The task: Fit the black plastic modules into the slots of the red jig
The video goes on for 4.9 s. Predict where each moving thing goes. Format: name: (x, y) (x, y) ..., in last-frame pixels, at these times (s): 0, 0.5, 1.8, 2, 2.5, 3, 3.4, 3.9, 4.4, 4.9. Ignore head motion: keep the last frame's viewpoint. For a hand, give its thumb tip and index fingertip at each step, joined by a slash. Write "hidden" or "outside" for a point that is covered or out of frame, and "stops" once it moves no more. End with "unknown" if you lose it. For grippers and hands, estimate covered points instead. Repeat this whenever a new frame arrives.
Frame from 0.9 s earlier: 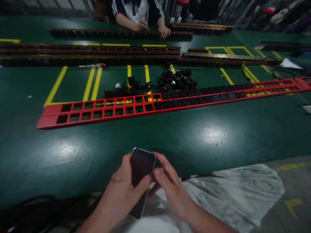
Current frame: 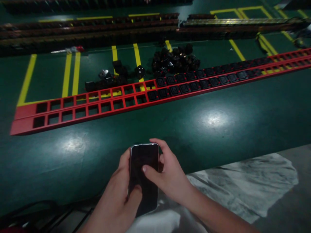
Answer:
black smartphone: (144, 179) (143, 184) (144, 186) (143, 187) (143, 186) (143, 187) (144, 187) (145, 188) (146, 191) (147, 190)
left hand: (135, 180)/(141, 150) (130, 183)/(132, 149) (129, 185)/(130, 150) (129, 185)/(132, 150) (130, 182)/(131, 150) (132, 183)/(132, 149) (132, 184)/(133, 150) (135, 184)/(134, 149) (134, 185)/(135, 152) (133, 184)/(136, 153)
right hand: (144, 167)/(148, 142) (152, 168)/(149, 140) (152, 159)/(149, 143) (151, 160)/(148, 143) (152, 160)/(148, 143) (152, 161)/(148, 144) (151, 161)/(148, 144) (153, 161)/(149, 144) stops

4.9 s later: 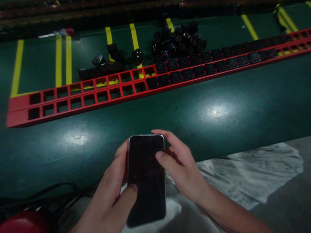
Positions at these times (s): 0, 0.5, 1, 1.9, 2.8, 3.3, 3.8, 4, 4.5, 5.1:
black smartphone: (147, 179) (147, 180) (148, 171) (138, 176) (95, 203) (94, 212) (92, 222) (92, 227) (115, 177) (138, 174)
left hand: (133, 174)/(135, 143) (137, 175)/(135, 140) (147, 172)/(143, 140) (142, 179)/(133, 158) (97, 203)/(93, 192) unknown
right hand: (155, 151)/(150, 135) (156, 152)/(151, 135) (156, 153)/(151, 136) (153, 191)/(138, 159) (156, 126)/(152, 122) (150, 131)/(146, 130) (144, 146)/(140, 145) (110, 216)/(115, 217) (134, 195)/(117, 174) (160, 186)/(141, 162)

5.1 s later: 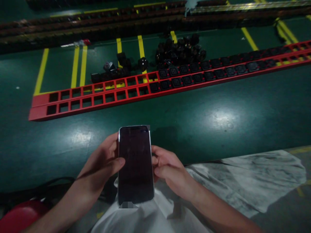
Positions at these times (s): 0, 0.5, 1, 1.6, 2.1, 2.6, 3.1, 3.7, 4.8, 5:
left hand: (127, 156)/(130, 132) (129, 159)/(129, 133) (126, 162)/(126, 132) (124, 165)/(124, 131) (128, 161)/(127, 132) (127, 164)/(127, 131) (129, 164)/(126, 131) (130, 163)/(127, 132) (130, 159)/(126, 133) unknown
right hand: (154, 177)/(139, 155) (148, 187)/(147, 135) (143, 206)/(151, 137) (144, 203)/(151, 138) (145, 197)/(152, 138) (146, 192)/(151, 136) (148, 192)/(151, 137) (145, 201)/(151, 136) (145, 198)/(140, 153) (144, 197)/(145, 143)

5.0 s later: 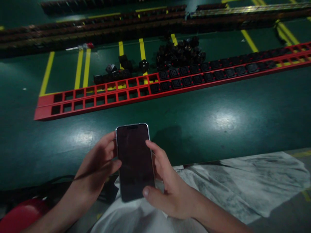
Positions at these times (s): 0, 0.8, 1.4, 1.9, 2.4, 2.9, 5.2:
right hand: (143, 194)/(145, 142) (147, 184)/(148, 135) (146, 182)/(148, 136) (147, 182)/(147, 135) (145, 183)/(146, 135) (146, 182)/(145, 137) (139, 138)/(131, 137)

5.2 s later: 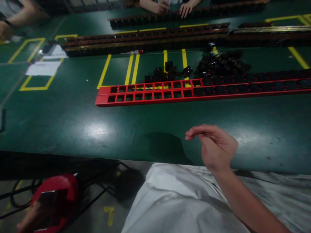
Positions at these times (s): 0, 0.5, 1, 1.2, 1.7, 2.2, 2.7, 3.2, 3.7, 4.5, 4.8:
black plastic module: hidden hidden hidden hidden hidden hidden hidden hidden hidden (177, 82) (188, 81)
right hand: (197, 132)/(193, 129) (197, 129)/(194, 126) (200, 128)/(192, 129) (215, 121)/(206, 123) (230, 111)/(221, 107) (207, 98)/(204, 94) (208, 98)/(207, 89) (204, 88)/(207, 80) (203, 90)/(204, 81) (206, 90)/(205, 82) (206, 90)/(205, 82)

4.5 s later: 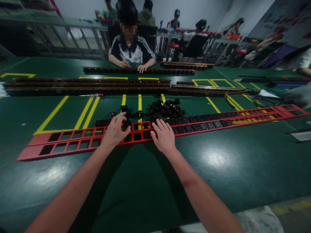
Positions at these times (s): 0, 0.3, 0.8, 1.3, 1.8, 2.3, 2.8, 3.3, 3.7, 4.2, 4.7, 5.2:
black plastic module: (126, 124) (134, 125) (136, 127) (135, 125) (137, 125) (137, 126) (138, 126) (137, 126) (137, 127) (137, 127) (137, 127) hidden
black plastic module: hidden hidden hidden hidden hidden hidden hidden hidden hidden (122, 121) (131, 121) (139, 123)
left hand: (128, 125)/(127, 120) (137, 127)/(137, 119) (140, 130)/(139, 122) (136, 128)/(137, 121) (138, 128)/(139, 120) (138, 129)/(140, 121) (137, 128)/(138, 122) (137, 128)/(139, 123) (124, 122)/(122, 114) (123, 123)/(125, 120) (132, 122)/(135, 118) (138, 125)/(143, 119)

